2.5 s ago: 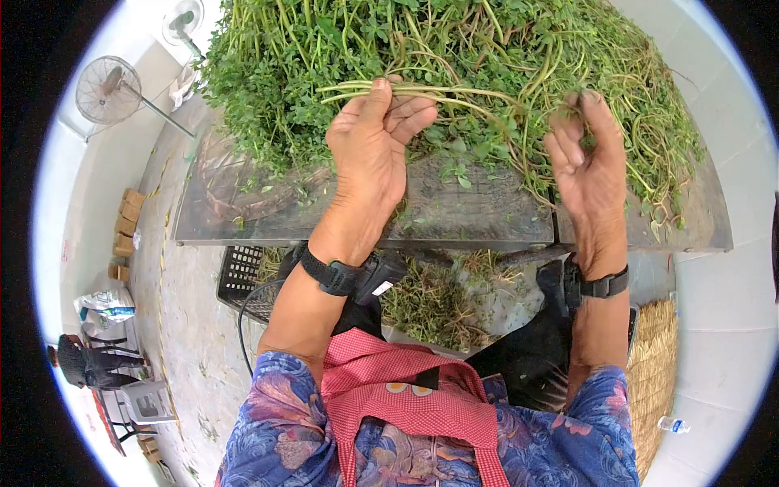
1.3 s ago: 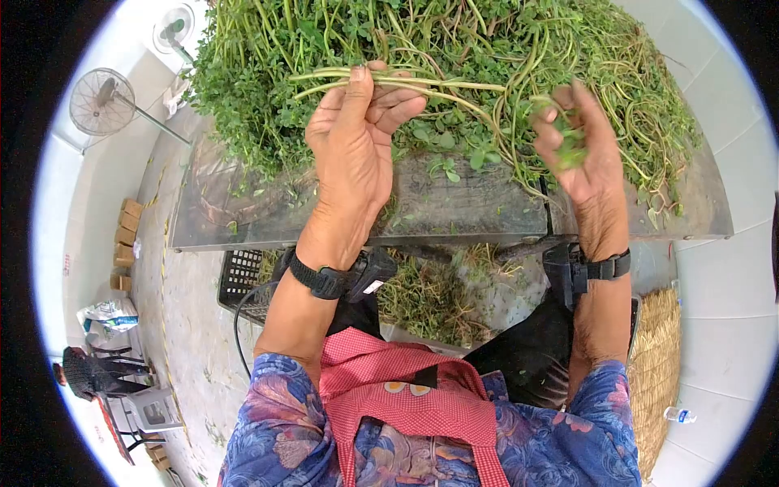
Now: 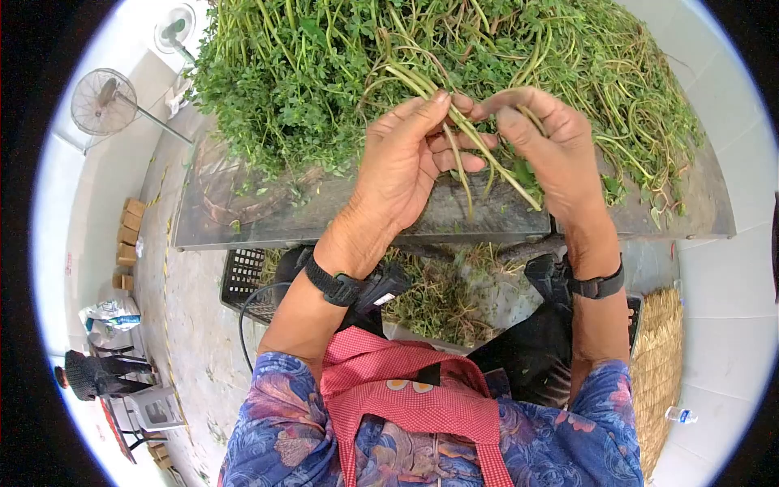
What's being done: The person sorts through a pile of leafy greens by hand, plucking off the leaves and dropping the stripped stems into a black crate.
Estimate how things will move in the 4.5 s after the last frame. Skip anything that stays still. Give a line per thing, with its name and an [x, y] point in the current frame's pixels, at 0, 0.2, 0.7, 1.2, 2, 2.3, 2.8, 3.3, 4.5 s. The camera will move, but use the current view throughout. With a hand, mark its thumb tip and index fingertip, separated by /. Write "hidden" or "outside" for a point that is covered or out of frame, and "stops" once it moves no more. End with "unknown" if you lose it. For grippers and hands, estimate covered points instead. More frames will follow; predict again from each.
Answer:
bunch of green stems: [455, 118] [455, 115] [429, 131] [410, 138] [467, 116] [456, 120] [470, 132] [489, 132] [426, 141]
small handful of green leaves: [526, 152] [503, 133] [677, 210] hidden hidden hidden hidden hidden hidden
left hand: [437, 95]/[470, 105] [451, 104]/[473, 110] [419, 95]/[444, 100] [430, 91]/[437, 113] [490, 132]/[495, 115] [482, 129]/[485, 123] [487, 147]/[492, 135] [494, 137]/[499, 132] [437, 100]/[460, 104]
right hand: [501, 109]/[490, 107] [473, 128]/[471, 124] [691, 168]/[684, 165] [618, 235]/[620, 217] [584, 105]/[556, 102] [558, 123]/[557, 93] [535, 159]/[531, 138] [576, 117]/[563, 121] [493, 161]/[477, 150]

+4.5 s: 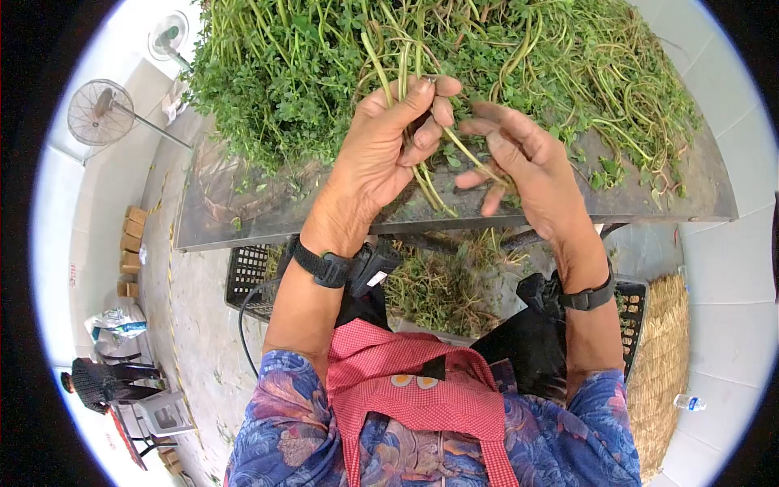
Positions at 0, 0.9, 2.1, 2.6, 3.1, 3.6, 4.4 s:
bunch of green stems: [420, 125] [396, 121] [426, 139] [403, 130] [396, 123] [379, 115] [388, 131]
left hand: [428, 84]/[451, 88] [395, 69]/[420, 73] [431, 84]/[462, 94] [404, 75]/[421, 74] [387, 69]/[407, 70] [365, 62]/[389, 64] [370, 65]/[402, 76]
right hand: [487, 142]/[472, 133] [522, 127]/[470, 157] [485, 151]/[471, 151] [470, 176]/[455, 195] [478, 165]/[467, 179] [466, 184]/[473, 206] [564, 70]/[553, 71]

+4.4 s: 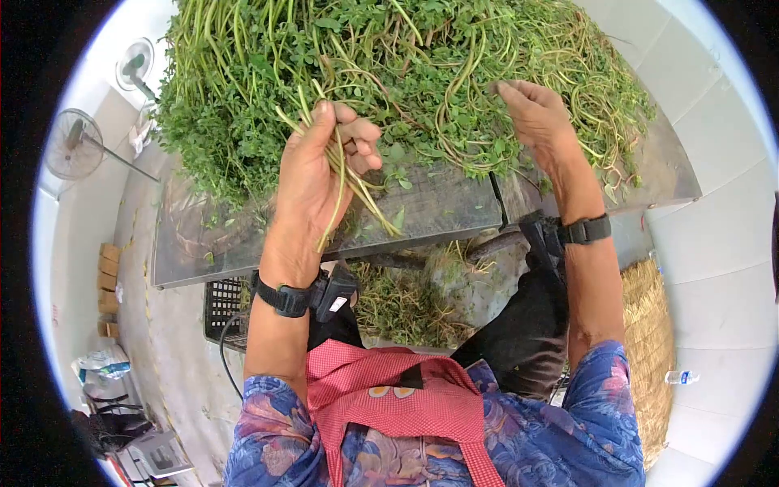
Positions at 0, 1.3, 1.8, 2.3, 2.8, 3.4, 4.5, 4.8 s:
bunch of green stems: [341, 164] [375, 150] [392, 154] [384, 158] [391, 158] [364, 133] [376, 142] [372, 141]
handful of thin leafy sprigs: hidden hidden hidden hidden hidden [426, 125] [471, 105] [449, 148]
left hand: [321, 104]/[351, 112] [381, 118]/[387, 120] [402, 126]/[404, 126] [402, 129]/[403, 129] [402, 126]/[405, 129] [358, 99]/[364, 100] [381, 114]/[380, 117] [363, 105]/[376, 103]
right hand: [505, 85]/[495, 87] [437, 117]/[431, 110] [462, 91]/[453, 83] [466, 92]/[467, 88] [425, 108]/[420, 112] [441, 96]/[425, 109] [454, 91]/[455, 91] [444, 105]/[433, 111]

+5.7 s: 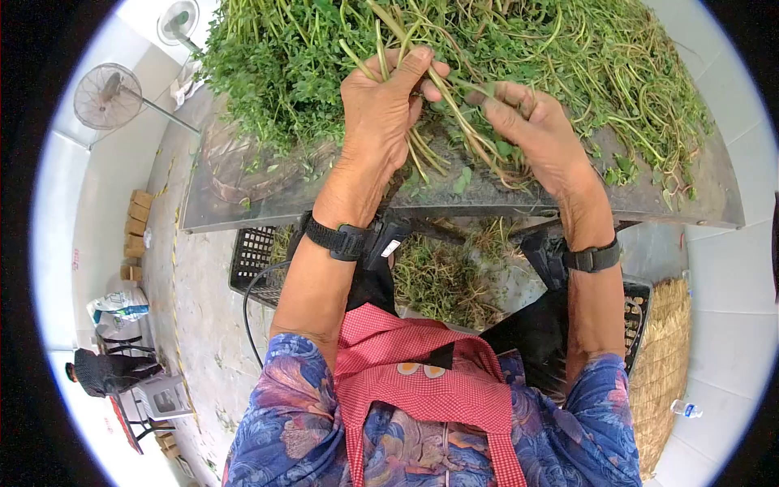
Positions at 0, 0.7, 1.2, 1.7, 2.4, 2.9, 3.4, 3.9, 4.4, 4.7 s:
bunch of green stems: [432, 97] [452, 85] [438, 86] [441, 86] [449, 97] [433, 98] [401, 102] [423, 102] [383, 95] [388, 96]
handful of thin leafy sprigs: [499, 112] [508, 96] [545, 108] [532, 100] [547, 107] [566, 99] [529, 104] [518, 108] [543, 107] [503, 133]
left hand: [426, 50]/[432, 58] [466, 76]/[467, 83] [430, 53]/[439, 66] [452, 65]/[460, 67] [462, 81]/[473, 54] [422, 48]/[450, 39] [376, 40]/[402, 63] [400, 34]/[422, 71] [330, 37]/[361, 66] [325, 38]/[359, 68]
right hand: [488, 101]/[476, 98] [500, 95]/[508, 91] [543, 82]/[529, 90] [511, 93]/[517, 96] [545, 80]/[531, 84] [576, 70]/[563, 78] [523, 92]/[522, 107] [516, 78]/[511, 86] [548, 84]/[537, 96] [471, 125]/[476, 120]

